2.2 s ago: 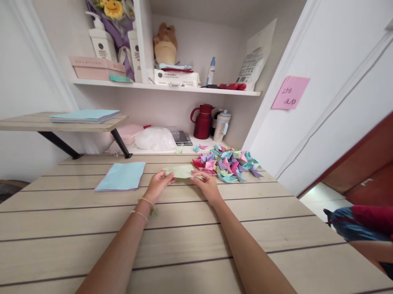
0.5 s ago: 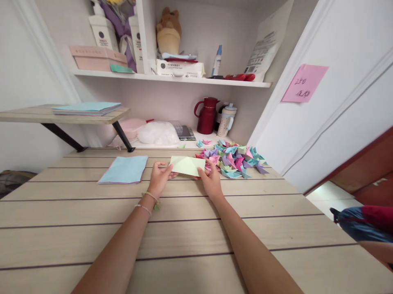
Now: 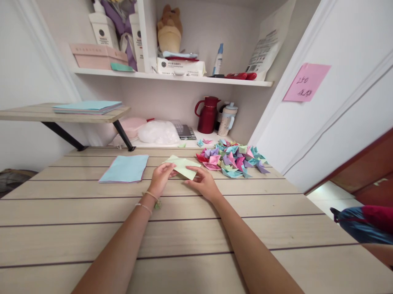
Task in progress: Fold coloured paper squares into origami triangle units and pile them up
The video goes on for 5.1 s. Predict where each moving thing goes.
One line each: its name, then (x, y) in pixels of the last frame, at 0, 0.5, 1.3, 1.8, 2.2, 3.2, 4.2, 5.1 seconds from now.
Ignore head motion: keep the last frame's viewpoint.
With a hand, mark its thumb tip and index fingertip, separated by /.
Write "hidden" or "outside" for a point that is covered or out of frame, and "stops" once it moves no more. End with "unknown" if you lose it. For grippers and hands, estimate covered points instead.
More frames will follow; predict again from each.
light green origami paper: (183, 167) (181, 168) (181, 166) (183, 164) (187, 163) (186, 167) (188, 171) (189, 177)
left hand: (176, 167)/(176, 167) (175, 170)/(173, 167) (182, 173)/(178, 169) (182, 171)/(176, 163) (182, 170)/(174, 160) (185, 176)/(184, 167) (184, 172)/(183, 172) (182, 170)/(185, 170)
right hand: (187, 184)/(186, 168) (185, 189)/(185, 170) (193, 174)/(195, 168) (194, 172)/(195, 169) (192, 174)/(191, 171) (192, 174)/(192, 173) (191, 175)/(192, 177) (193, 174)/(190, 175)

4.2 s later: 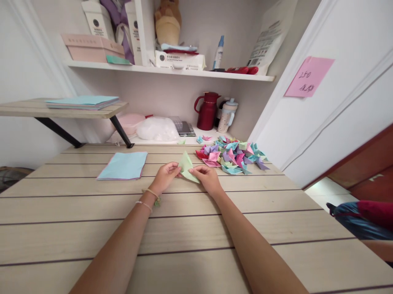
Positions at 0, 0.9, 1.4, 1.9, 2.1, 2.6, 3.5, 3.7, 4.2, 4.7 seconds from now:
light green origami paper: (187, 167) (188, 174) (190, 176) (189, 180) (187, 177) (188, 177) (186, 179) (181, 177) (185, 171) (187, 171)
left hand: (183, 169)/(183, 169) (182, 167)/(185, 167) (183, 171)/(185, 166) (184, 170)/(186, 169) (183, 169)/(186, 168) (182, 169)/(185, 166) (183, 171)/(181, 165) (179, 167)/(176, 164) (181, 168)/(182, 168) (182, 169)/(182, 168)
right hand: (191, 172)/(192, 173) (193, 171)/(190, 172) (195, 175)/(188, 174) (190, 174)/(191, 178) (191, 173)/(189, 176) (192, 171)/(192, 174) (194, 177)/(187, 171) (188, 184)/(183, 175) (192, 170)/(189, 171) (191, 171)/(192, 167)

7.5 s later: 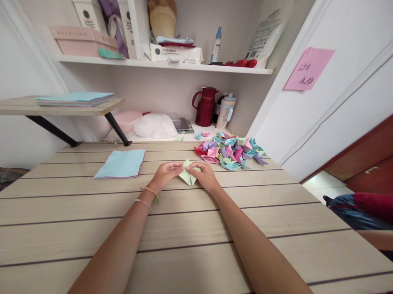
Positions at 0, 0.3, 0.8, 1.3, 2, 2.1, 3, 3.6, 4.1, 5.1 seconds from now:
light green origami paper: (188, 174) (185, 172) (185, 168) (183, 166) (181, 166) (181, 167) (182, 166) (184, 166) (186, 167) (188, 171)
right hand: (188, 170)/(188, 170) (189, 168)/(188, 165) (190, 167)/(188, 162) (190, 166)/(187, 166) (188, 168)/(185, 169) (189, 167)/(186, 170) (190, 170)/(187, 167) (190, 170)/(186, 164) (189, 170)/(187, 163) (189, 171)/(184, 166)

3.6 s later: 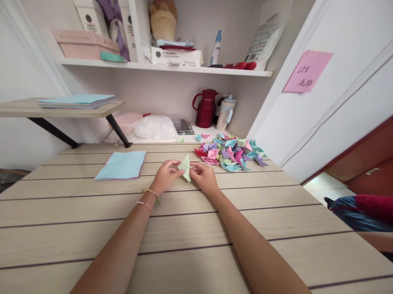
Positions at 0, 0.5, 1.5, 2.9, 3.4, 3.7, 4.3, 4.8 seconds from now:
left hand: (185, 172)/(181, 165) (182, 168)/(182, 171) (184, 169)/(184, 170) (183, 168)/(183, 167) (182, 170)/(182, 168) (186, 176)/(184, 165) (185, 171)/(182, 175) (184, 169)/(184, 168)

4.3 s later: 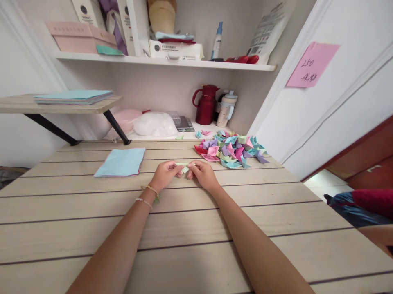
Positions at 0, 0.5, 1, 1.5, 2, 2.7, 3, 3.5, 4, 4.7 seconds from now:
light green origami paper: (185, 169) (184, 166) (186, 168) (186, 168) (181, 168) (181, 166) (184, 170) (183, 170) (187, 161) (178, 164)
left hand: (184, 167)/(181, 172) (183, 166)/(183, 165) (185, 170)/(185, 163) (187, 171)/(186, 166) (186, 174)/(183, 171) (184, 170)/(184, 165) (185, 170)/(187, 168) (183, 166)/(184, 165) (184, 168)/(183, 160) (183, 169)/(180, 164)
right hand: (189, 165)/(187, 170) (189, 166)/(183, 163) (190, 168)/(185, 162) (193, 169)/(181, 162) (186, 169)/(183, 165) (189, 167)/(185, 166) (188, 168)/(187, 167) (187, 169)/(186, 169) (192, 163)/(191, 164) (184, 171)/(183, 165)

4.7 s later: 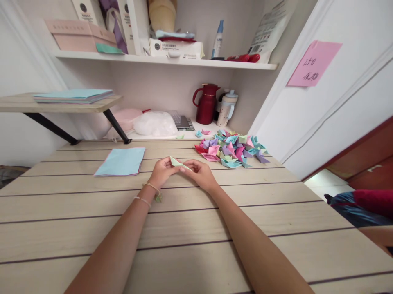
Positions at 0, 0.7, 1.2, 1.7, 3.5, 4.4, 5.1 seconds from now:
light green origami paper: (178, 163) (180, 160) (224, 151) hidden hidden hidden hidden
light blue paper square: (121, 162) (121, 162) (121, 162) (121, 162) (159, 134) (187, 158) (187, 157)
left hand: (183, 168)/(180, 163) (177, 160)/(173, 154) (177, 161)/(175, 156) (180, 164)/(180, 163) unknown
right hand: (184, 170)/(183, 164) (191, 163)/(190, 163) (219, 154)/(227, 148) (134, 176)/(130, 164) (180, 151)/(174, 145) (198, 165)/(195, 164) (200, 164)/(196, 156)

